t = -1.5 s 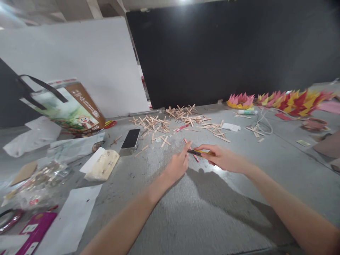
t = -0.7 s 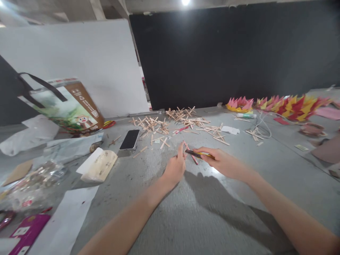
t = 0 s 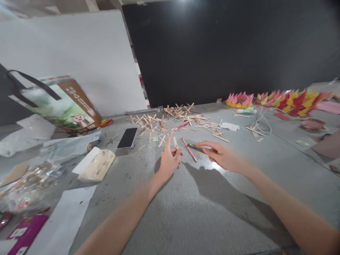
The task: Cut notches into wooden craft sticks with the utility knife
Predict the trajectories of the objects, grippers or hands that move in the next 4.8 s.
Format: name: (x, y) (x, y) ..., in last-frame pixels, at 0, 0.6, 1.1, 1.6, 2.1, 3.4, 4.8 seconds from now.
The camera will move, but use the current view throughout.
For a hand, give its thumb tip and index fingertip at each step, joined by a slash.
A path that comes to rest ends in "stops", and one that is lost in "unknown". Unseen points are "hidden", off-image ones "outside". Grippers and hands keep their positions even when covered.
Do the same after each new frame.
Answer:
yellow and black utility knife: (201, 148) (194, 151) (194, 152) (199, 148) (207, 141) (200, 167) (199, 167)
wooden craft stick: (176, 145) (178, 144) (177, 144) (182, 143) (186, 169) stops
left hand: (181, 149)/(172, 135) (185, 149)/(176, 136) (185, 149)/(175, 136) (183, 147)/(181, 152) (182, 167)/(182, 168) (183, 165)/(183, 163) (183, 165)/(185, 164)
right hand: (203, 150)/(196, 148) (198, 152)/(192, 147) (198, 154)/(192, 148) (201, 147)/(198, 143) (208, 144)/(202, 135) (203, 168)/(193, 163) (203, 167)/(191, 165)

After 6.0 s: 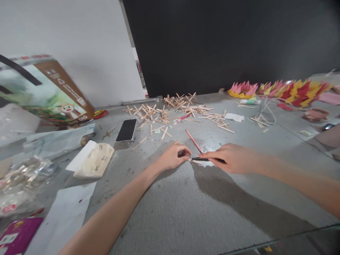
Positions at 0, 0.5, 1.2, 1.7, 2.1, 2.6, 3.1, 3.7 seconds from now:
yellow and black utility knife: (207, 159) (202, 156) (197, 157) (194, 157) (194, 157) (193, 145) (202, 140) (199, 147)
wooden craft stick: (197, 162) (192, 161) (192, 161) (192, 161) (192, 161) (185, 150) (185, 130) (184, 136)
left hand: (190, 158)/(191, 157) (186, 152)/(188, 151) (176, 141)/(179, 139) (175, 140)/(178, 139) (175, 140)/(178, 139) (167, 136)/(169, 136) (183, 142)/(181, 132) (189, 144)/(189, 139)
right hand: (212, 159)/(199, 158) (205, 154)/(202, 160) (203, 155)/(200, 161) (201, 155)/(197, 160) (201, 155)/(197, 159) (196, 145)/(191, 149) (204, 142)/(196, 134) (203, 150)/(194, 144)

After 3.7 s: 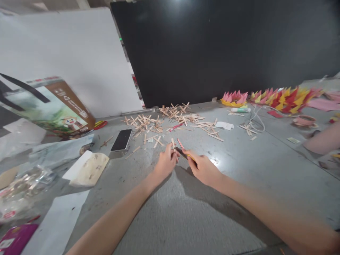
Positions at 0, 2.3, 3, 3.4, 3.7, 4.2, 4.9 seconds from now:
yellow and black utility knife: (186, 156) (186, 156) (186, 154) (194, 155) (191, 162) (186, 164) (187, 163)
wooden craft stick: (173, 145) (175, 148) (174, 148) (179, 167) (187, 170) stops
left hand: (178, 153)/(178, 148) (174, 156)/(177, 149) (177, 155)/(178, 148) (169, 150)/(172, 142) (184, 162)/(179, 149) stops
right hand: (189, 160)/(182, 154) (189, 160)/(182, 156) (189, 157)/(182, 153) (196, 155)/(189, 158) (195, 161)/(192, 169) (193, 163)/(195, 169) (195, 164)/(198, 166)

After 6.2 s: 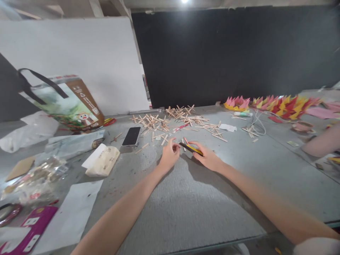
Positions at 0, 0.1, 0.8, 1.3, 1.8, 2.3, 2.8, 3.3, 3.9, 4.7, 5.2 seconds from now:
yellow and black utility knife: (192, 149) (192, 149) (199, 144) (198, 152) (197, 155) (194, 154) (188, 148) (188, 148) (193, 151) stops
wooden craft stick: (176, 144) (176, 144) (185, 152) (183, 149) (184, 151) (185, 152) (183, 151) (183, 151) (179, 141) (181, 144) (181, 144)
left hand: (177, 148)/(178, 139) (175, 148)/(177, 140) (187, 156)/(187, 150) (188, 155)/(184, 144) (189, 156)/(187, 151) (190, 158)/(187, 153) (190, 158)/(184, 147) (188, 158)/(184, 145) (181, 150)/(180, 141) (181, 153)/(183, 145) (181, 154)/(183, 145)
right hand: (194, 154)/(188, 144) (195, 153)/(189, 143) (200, 146)/(197, 140) (199, 153)/(192, 148) (199, 155)/(190, 151) (199, 156)/(191, 154) (196, 152)/(190, 152) (194, 151)/(188, 153) (195, 155)/(187, 146) (195, 158)/(187, 150) (194, 158)/(186, 151)

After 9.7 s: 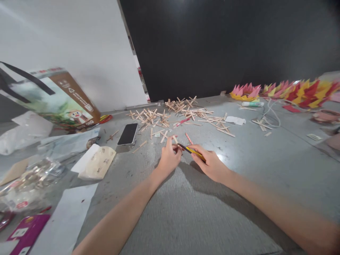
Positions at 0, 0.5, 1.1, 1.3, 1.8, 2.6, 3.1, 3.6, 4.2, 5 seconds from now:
left hand: (180, 147)/(178, 138) (181, 149)/(181, 140) (182, 150)/(184, 142) stops
right hand: (193, 155)/(187, 150) (195, 158)/(189, 151) (195, 157)/(189, 154) (196, 156)/(189, 152) (196, 156)/(190, 153) (195, 156)/(190, 154) (195, 156)/(191, 154) (195, 156)/(191, 155) (194, 156)/(192, 157) (195, 155)/(191, 154)

